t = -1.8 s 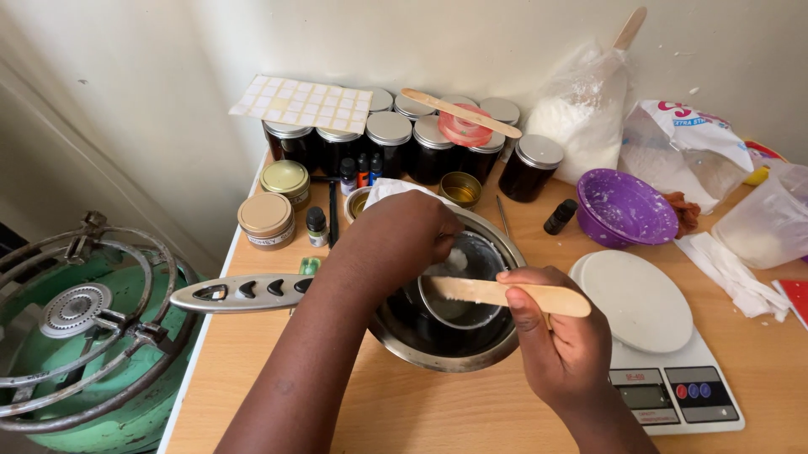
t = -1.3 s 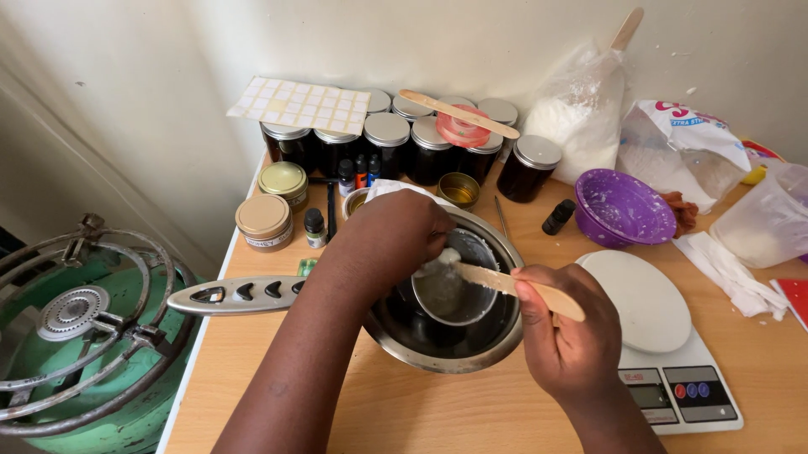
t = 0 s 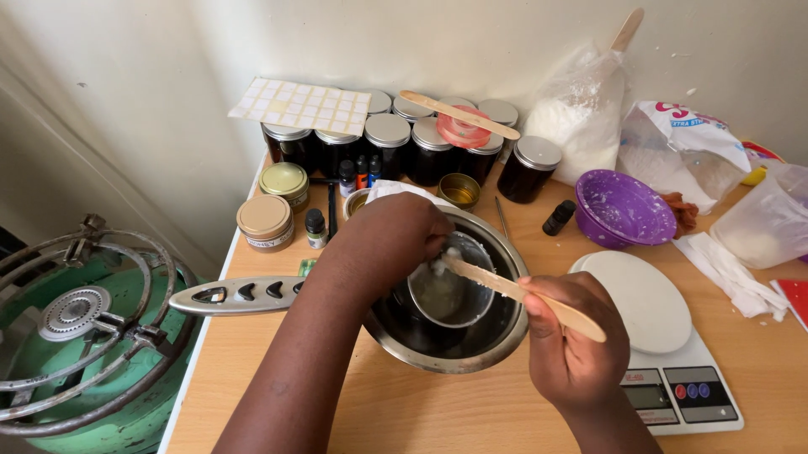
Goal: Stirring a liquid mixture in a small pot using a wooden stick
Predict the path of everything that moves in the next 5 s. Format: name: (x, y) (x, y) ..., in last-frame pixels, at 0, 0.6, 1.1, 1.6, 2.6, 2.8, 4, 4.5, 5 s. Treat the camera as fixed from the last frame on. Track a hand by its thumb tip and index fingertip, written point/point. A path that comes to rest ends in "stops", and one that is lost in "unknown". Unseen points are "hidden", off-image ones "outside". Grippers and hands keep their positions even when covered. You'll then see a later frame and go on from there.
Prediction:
wooden stirring stick: (523, 296) (519, 293) (534, 292) (511, 288) (510, 294) (511, 296) (507, 300) (503, 297) (561, 286)
small metal melting pot: (451, 279) (453, 279) (454, 285) (464, 289) (454, 286) (460, 289) (451, 285) (449, 283) (459, 278)
left hand: (423, 246)/(417, 251) (427, 244)/(419, 255) (433, 246)/(422, 255) (441, 253)/(431, 262) (432, 248)/(419, 254) (444, 251)/(437, 258) (435, 251)/(431, 255) (431, 246)/(424, 252) (442, 235)/(423, 254)
right hand: (536, 302)/(527, 286) (528, 287)/(520, 277) (552, 290)/(540, 281) (519, 286)/(506, 272) (518, 297)/(507, 282) (511, 299)/(502, 281) (518, 298)/(503, 289) (507, 308)/(494, 288) (588, 277)/(574, 264)

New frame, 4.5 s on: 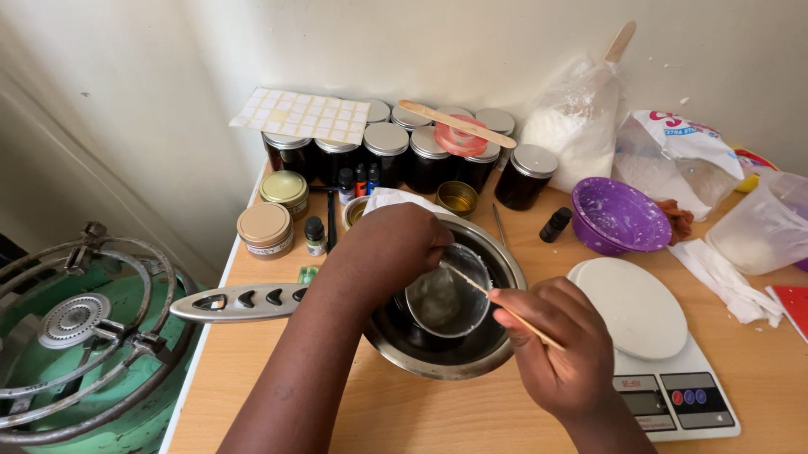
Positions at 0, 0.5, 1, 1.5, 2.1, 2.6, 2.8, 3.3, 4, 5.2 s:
wooden stirring stick: (501, 304) (557, 293) (577, 287) (577, 283) (564, 283) (561, 289) (560, 286) (561, 278) (584, 292) (554, 280)
small metal melting pot: (448, 290) (458, 285) (458, 281) (460, 295) (461, 310) (452, 290) (456, 292) (467, 310) (463, 299) (468, 300)
left hand: (430, 253)/(424, 259) (441, 243)/(423, 261) (439, 240)/(419, 257) (446, 253)/(422, 267) (464, 262)/(446, 280) (451, 243)/(429, 260) (452, 249)/(428, 266) (467, 262)/(436, 278) (461, 255)/(439, 270) (453, 257)/(429, 265)
right hand: (505, 315)/(492, 295) (584, 284)/(570, 272) (611, 276)/(601, 265) (612, 271)/(601, 264) (594, 278)/(585, 267) (597, 265)/(578, 266) (597, 263)/(583, 261) (594, 266)/(576, 258) (623, 284)/(599, 278) (568, 255)/(575, 271)

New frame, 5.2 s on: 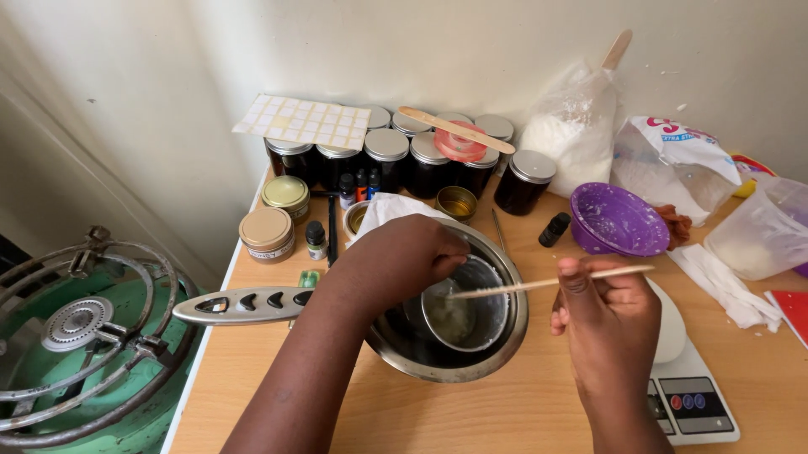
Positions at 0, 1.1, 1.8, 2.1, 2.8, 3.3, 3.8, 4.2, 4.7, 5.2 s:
wooden stirring stick: (550, 282) (615, 264) (609, 293) (606, 292) (514, 306) (526, 290) (535, 296) (530, 299) (531, 298) (516, 313)
left hand: (450, 261)/(428, 269) (456, 268)/(443, 281) (456, 259)/(434, 273) (454, 264)/(432, 274) (456, 262)/(449, 270) (448, 261)/(425, 268) (460, 263)/(434, 271) (458, 265)/(440, 274) (461, 265)/(436, 276) (450, 266)/(428, 275)
right hand: (564, 258)/(571, 274) (669, 247)/(662, 253) (651, 272)/(641, 264) (651, 275)/(642, 269) (530, 314)/(517, 306) (549, 288)/(554, 272) (562, 292)/(558, 282) (552, 291)/(546, 283) (550, 301)/(549, 287) (538, 314)/(532, 299)

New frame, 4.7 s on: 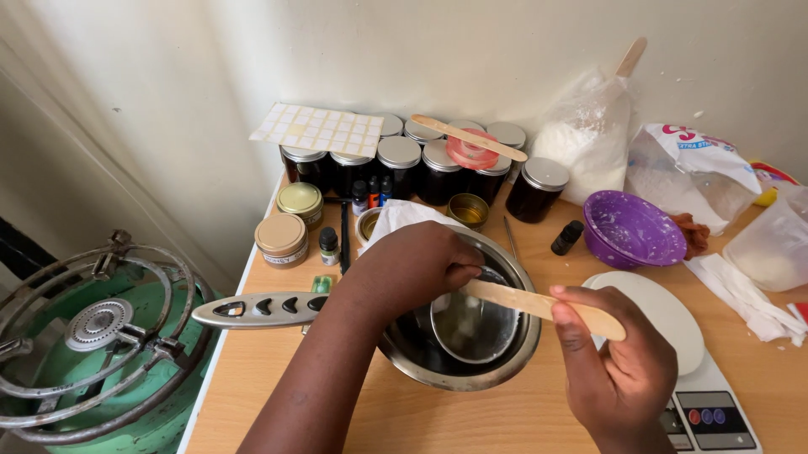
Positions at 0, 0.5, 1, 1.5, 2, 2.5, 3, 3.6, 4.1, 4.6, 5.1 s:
wooden stirring stick: (543, 306) (528, 321) (519, 332) (526, 319) (528, 321) (523, 320) (510, 326) (526, 315) stops
small metal melting pot: (475, 314) (469, 313) (469, 310) (465, 310) (458, 309) (460, 307) (464, 308) (465, 312) (466, 313) (468, 309) (471, 308)
left hand: (472, 272)/(448, 282) (462, 273)/(439, 282) (458, 272)/(436, 279) (453, 271)/(436, 280) (445, 271)/(428, 280) (449, 270)/(434, 280) (442, 276)/(430, 277) (456, 273)/(442, 285) (453, 271)/(437, 279) stops
right hand: (563, 309)/(561, 296) (550, 322)/(544, 307) (529, 330)/(523, 314) (538, 318)/(532, 305) (550, 316)/(542, 307) (544, 311)/(533, 302) (521, 326)/(514, 310) (542, 316)/(536, 306) (539, 314)/(537, 302) (545, 310)/(538, 299) (540, 317)/(537, 302)

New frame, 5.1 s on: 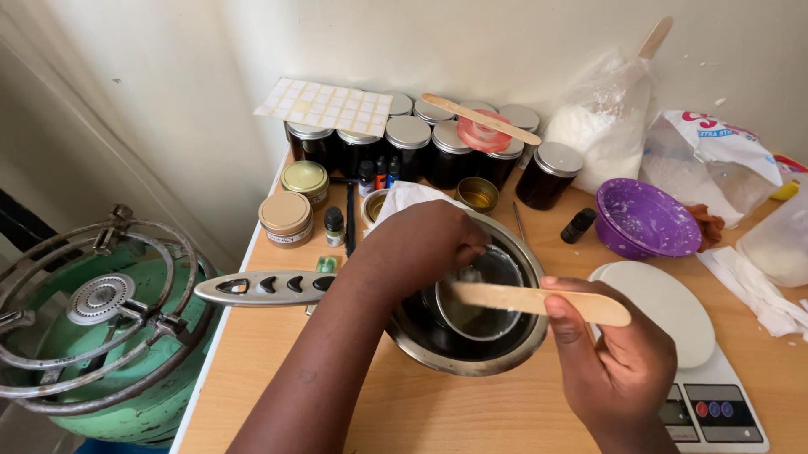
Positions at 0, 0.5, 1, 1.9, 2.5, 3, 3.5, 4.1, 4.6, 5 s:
wooden stirring stick: (540, 301) (530, 312) (541, 306) (554, 300) (558, 300) (553, 295) (552, 290) (566, 287) (570, 292) (546, 302)
right hand: (556, 303)/(552, 288) (541, 311)/(532, 298) (551, 304)/(544, 291) (567, 299)/(565, 286) (573, 298)/(571, 287) (568, 293)/(562, 281) (570, 287)/(564, 275) (595, 282)/(591, 271) (591, 288)/(590, 273) (564, 293)/(553, 281)

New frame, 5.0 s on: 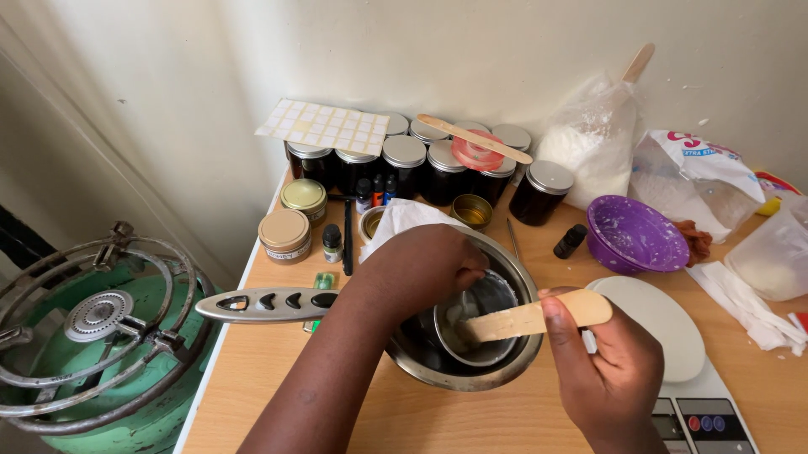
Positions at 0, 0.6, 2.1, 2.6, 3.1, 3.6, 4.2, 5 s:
wooden stirring stick: (538, 318) (564, 311) (532, 325) (539, 325) (532, 324) (541, 319) (546, 318) (513, 309)
small metal melting pot: (477, 318) (474, 316) (475, 319) (473, 313) (469, 307) (470, 307) (462, 294) (467, 305)
left hand: (470, 275)/(452, 286) (458, 275)/(444, 280) (473, 279)/(453, 288) (460, 274)/(442, 281) (452, 270)/(438, 280) (452, 273)/(439, 279) (446, 257)/(438, 265) (452, 267)/(446, 276)
right hand: (554, 308)/(545, 297) (598, 302)/(594, 289) (546, 319)/(534, 308) (556, 322)/(548, 306) (543, 318)/(535, 308) (558, 318)/(551, 307) (565, 317)/(562, 304) (535, 315)/(523, 292)

